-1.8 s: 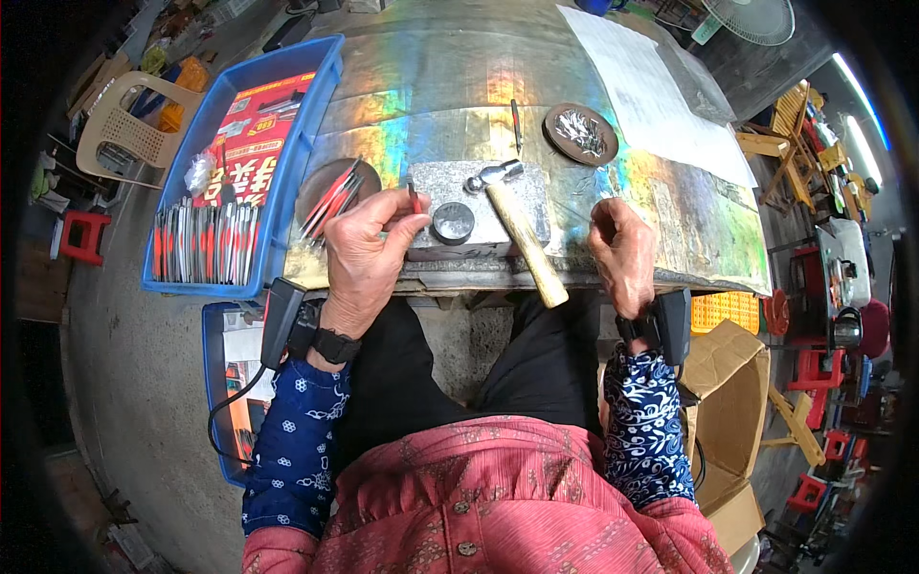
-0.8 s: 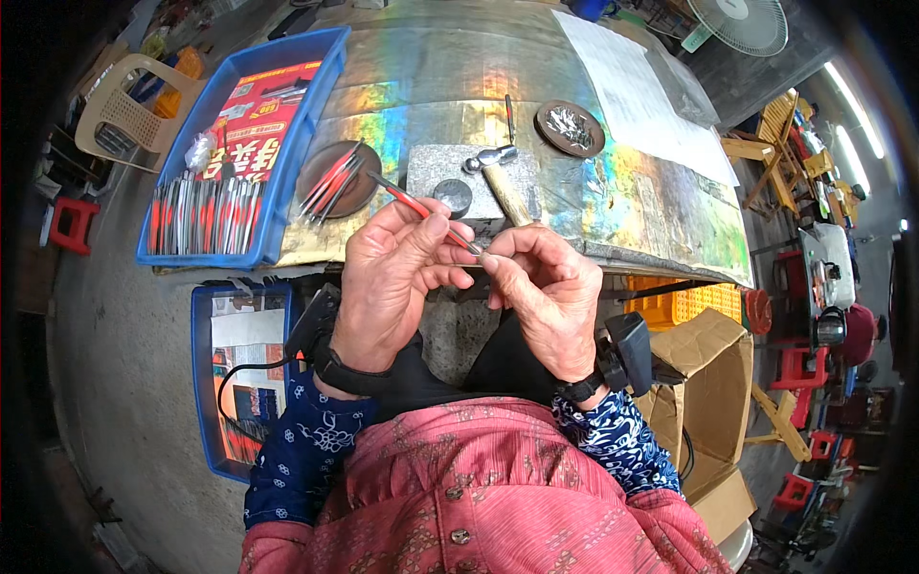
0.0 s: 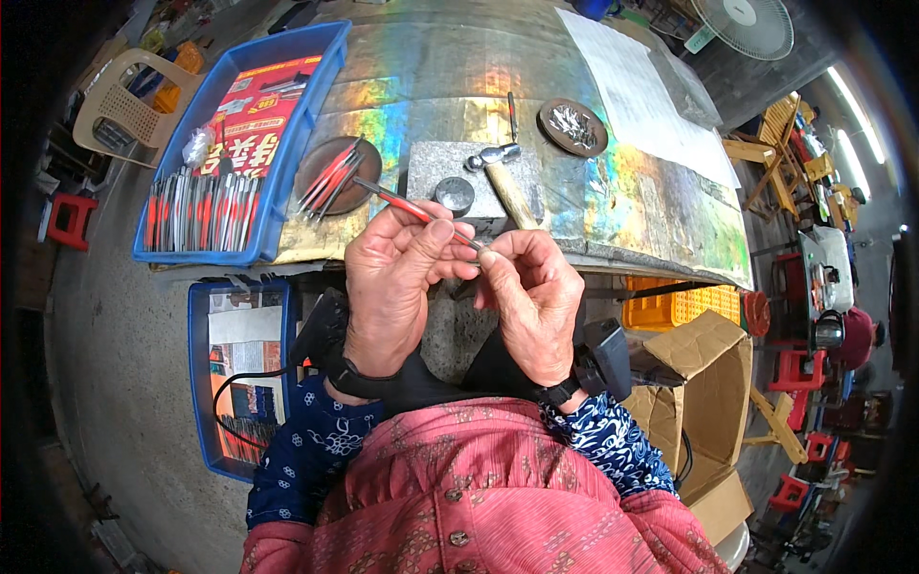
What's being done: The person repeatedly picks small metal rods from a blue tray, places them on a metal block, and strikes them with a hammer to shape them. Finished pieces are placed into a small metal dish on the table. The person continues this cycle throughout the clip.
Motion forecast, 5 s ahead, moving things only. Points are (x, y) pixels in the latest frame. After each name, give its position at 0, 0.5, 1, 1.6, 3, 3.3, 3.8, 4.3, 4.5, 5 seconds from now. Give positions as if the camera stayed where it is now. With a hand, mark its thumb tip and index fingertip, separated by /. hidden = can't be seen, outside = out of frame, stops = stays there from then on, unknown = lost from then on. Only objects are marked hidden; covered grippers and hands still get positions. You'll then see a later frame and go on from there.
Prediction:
ball-peen hammer with wooden handle: (508, 194) (508, 194) (507, 192) (508, 190) (681, 86) (561, 161) (541, 193) (513, 195) stops
red and steel tweezer-like rod: (419, 214) (395, 180) (416, 157) (453, 175) (470, 177) (469, 175) (388, 149) (314, 177) (331, 172) (332, 168)
left hand: (438, 222)/(443, 210) (416, 185)/(417, 177) (438, 172)/(437, 165) (457, 188)/(449, 174) (466, 191)/(459, 176) (464, 191)/(458, 175) (410, 157)/(419, 156) (322, 197)/(318, 183) (326, 199)/(323, 195) (321, 200)/(324, 193)
right hand: (487, 254)/(486, 257) (515, 238)/(523, 225) (521, 249)/(535, 205) (531, 242)/(537, 204) (707, 262)/(690, 167) (610, 243)/(611, 198) (575, 241)/(582, 208) (539, 244)/(545, 201) stops

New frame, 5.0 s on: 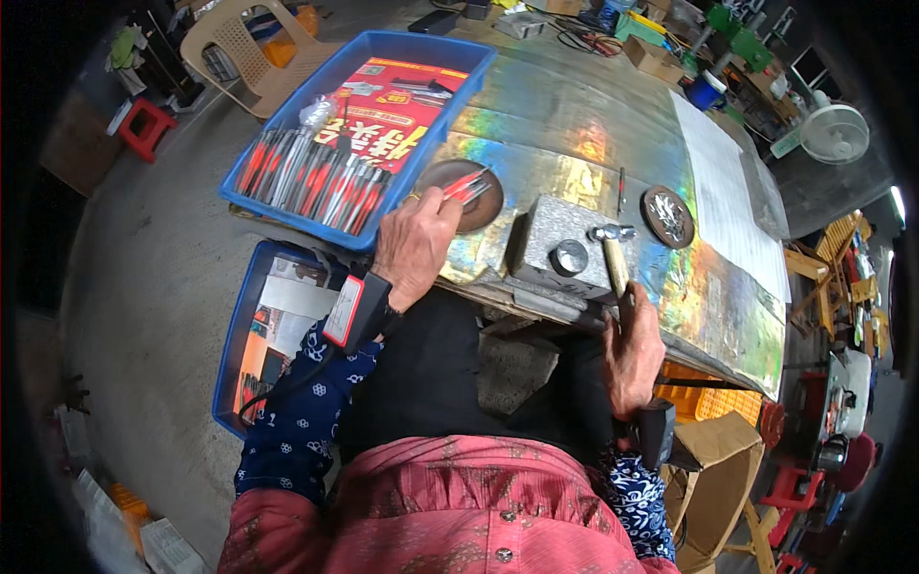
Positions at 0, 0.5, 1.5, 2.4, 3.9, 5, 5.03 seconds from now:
red and steel tweezer-like rod: hidden hidden (340, 163) (524, 215) (538, 244) (537, 268) (536, 266)
left hand: (440, 214)/(444, 208) (370, 186)/(378, 162) (337, 179)/(333, 163) (528, 211)/(534, 206) (555, 262)/(558, 256) (552, 277)/(555, 271) (552, 278)/(555, 272)
right hand: (613, 316)/(636, 280) (613, 319)/(637, 281) (651, 283)/(654, 270) (651, 275)/(661, 270) (599, 316)/(595, 301) (577, 323)/(586, 317) (576, 323)/(584, 319)

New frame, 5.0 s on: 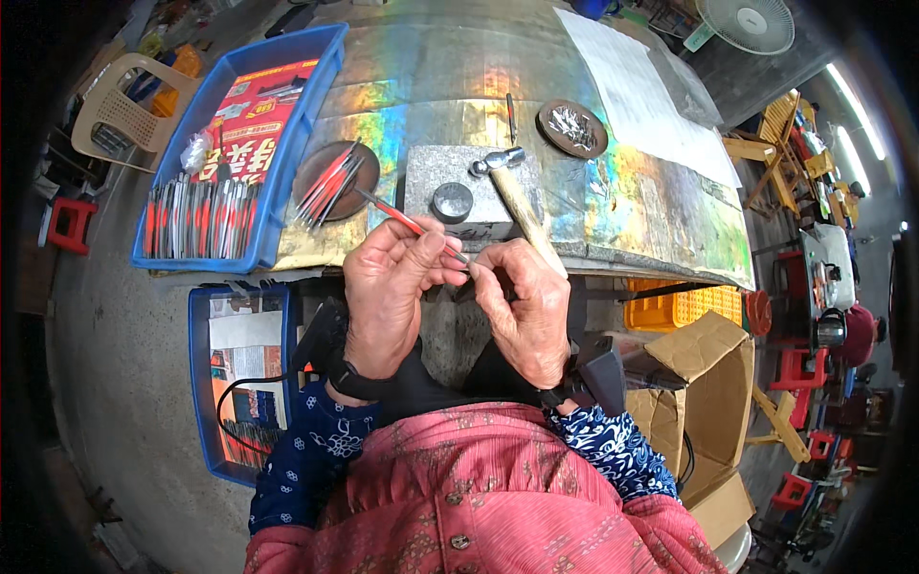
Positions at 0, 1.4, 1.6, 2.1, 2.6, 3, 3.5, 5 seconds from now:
ball-peen hammer with wooden handle: (518, 208) (513, 198) (516, 195) (580, 168) (549, 167) (656, 108) (549, 182) (505, 191)
red and steel tweezer-like rod: (414, 225) (431, 168) (454, 180) (467, 180) (469, 179) (469, 181) (438, 157) (320, 182)
left hand: (432, 232)/(438, 224) (447, 186)/(444, 180) (458, 195)/(448, 186) (466, 198)/(458, 178) (468, 195)/(458, 181) (467, 199)/(460, 183) (447, 176)/(448, 174) (307, 206)/(313, 192)
right hand: (478, 271)/(484, 264) (527, 253)/(542, 209) (541, 246)/(548, 204) (608, 251)/(625, 206) (589, 241)/(592, 187) (656, 231)/(657, 162) (588, 237)/(592, 201) (534, 245)/(545, 199)

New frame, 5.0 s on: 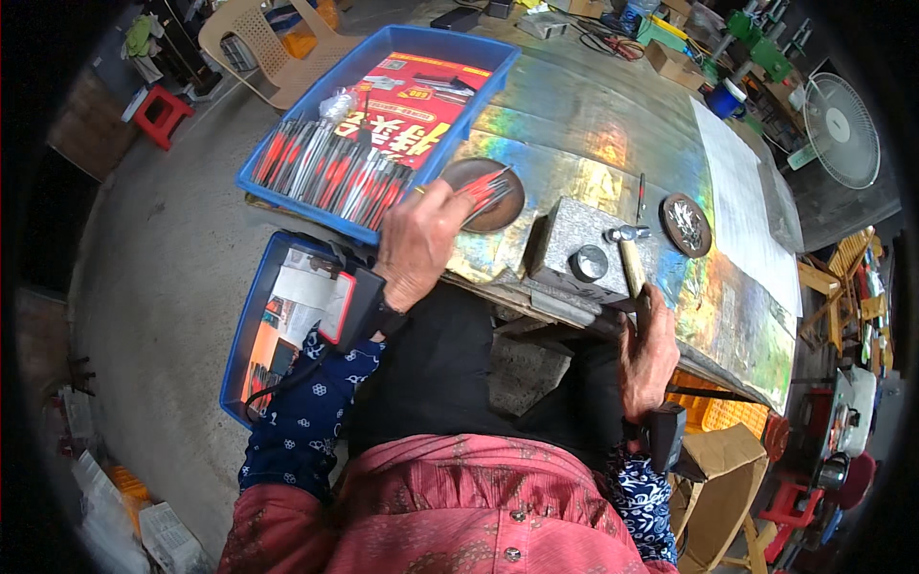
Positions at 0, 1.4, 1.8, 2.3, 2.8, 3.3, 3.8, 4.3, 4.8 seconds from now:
ball-peen hammer with wooden handle: (632, 267) (645, 282) stops
red and steel tweezer-like rod: hidden hidden (334, 138) (521, 198) (560, 218) (568, 233) (568, 244) (575, 262) (576, 269)
left hand: (450, 208)/(461, 197) (327, 165)/(320, 160) (341, 141)/(341, 135) (529, 193)/(533, 191) (565, 228)/(571, 217) (561, 246)/(567, 232) (584, 267)/(585, 255) (584, 275)/(587, 267) (583, 277)/(588, 267)
right hand: (630, 319)/(654, 283) (644, 319)/(660, 301) (668, 302)/(671, 291) (661, 289)/(665, 289) (668, 305)/(674, 302) (671, 316)/(674, 305) (627, 328)/(628, 321) (613, 327)/(615, 323) (608, 325)/(610, 320)

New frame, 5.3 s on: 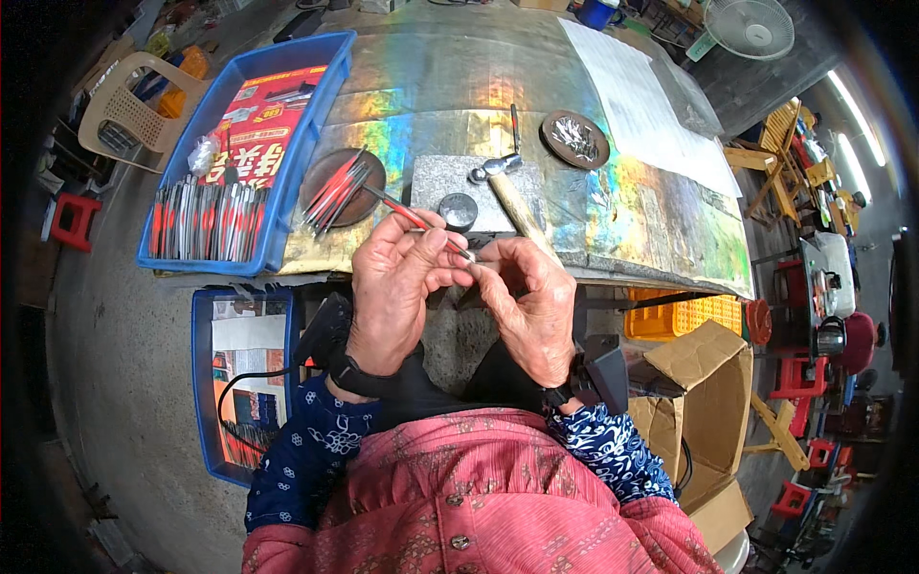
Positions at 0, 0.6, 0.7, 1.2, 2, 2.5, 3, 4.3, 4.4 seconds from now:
ball-peen hammer with wooden handle: (514, 207) (513, 205) (514, 205) (513, 205) (566, 198) (555, 185) (571, 185) (514, 203) (512, 202)
red and steel tweezer-like rod: (418, 221) (423, 171) (424, 171) (442, 182) (474, 194) (473, 192) (473, 191) (344, 175) (344, 175)
left hand: (437, 228)/(440, 218) (444, 189)/(444, 179) (445, 188)/(445, 180) (452, 198)/(449, 187) (470, 206)/(462, 192) (468, 206)/(463, 192) (468, 207)/(463, 191) (326, 206)/(327, 197) (327, 206)/(328, 197)
right hand: (480, 271)/(487, 259) (530, 260)/(542, 223) (531, 260)/(543, 221) (533, 260)/(541, 220) (613, 275)/(626, 231) (607, 258)/(611, 214) (613, 254)/(617, 214) (531, 256)/(544, 211) (531, 256)/(544, 211)

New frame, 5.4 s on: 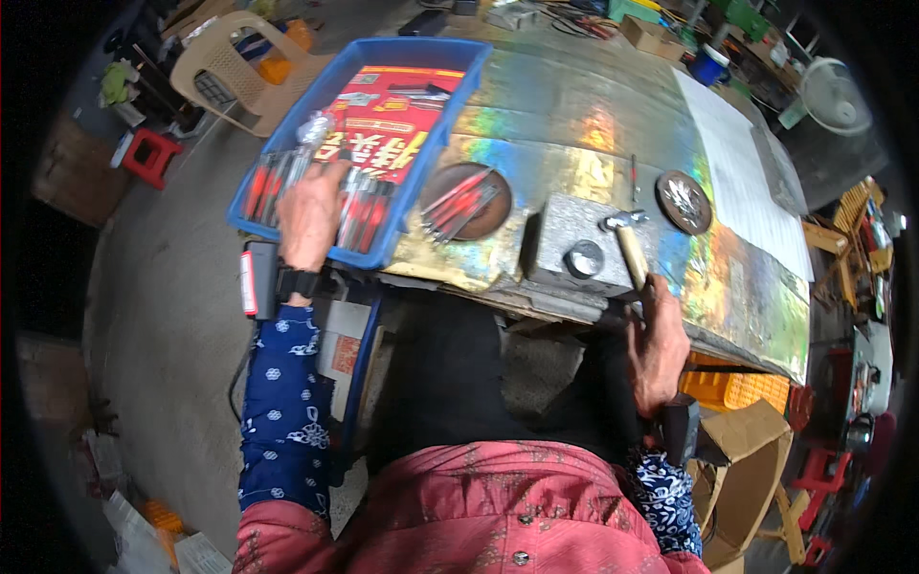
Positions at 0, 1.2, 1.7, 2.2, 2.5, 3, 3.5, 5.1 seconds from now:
red and steel tweezer-like rod: hidden (407, 194) (538, 208) (546, 215) (538, 219) (564, 252) (567, 263) (558, 209)
left hand: (339, 191)/(343, 161) (407, 181)/(412, 171) (547, 219)/(547, 209) (547, 237)/(548, 225) (552, 239)/(554, 225) (573, 264)/(581, 253) (573, 275)/(583, 262) (571, 230)/(574, 222)
right hand: (636, 313)/(655, 272) (687, 298)/(688, 296) (684, 291)/(692, 285) (681, 299)/(686, 294) (684, 299)/(684, 292) (622, 323)/(617, 315) (608, 326)/(618, 312) (632, 315)/(652, 283)

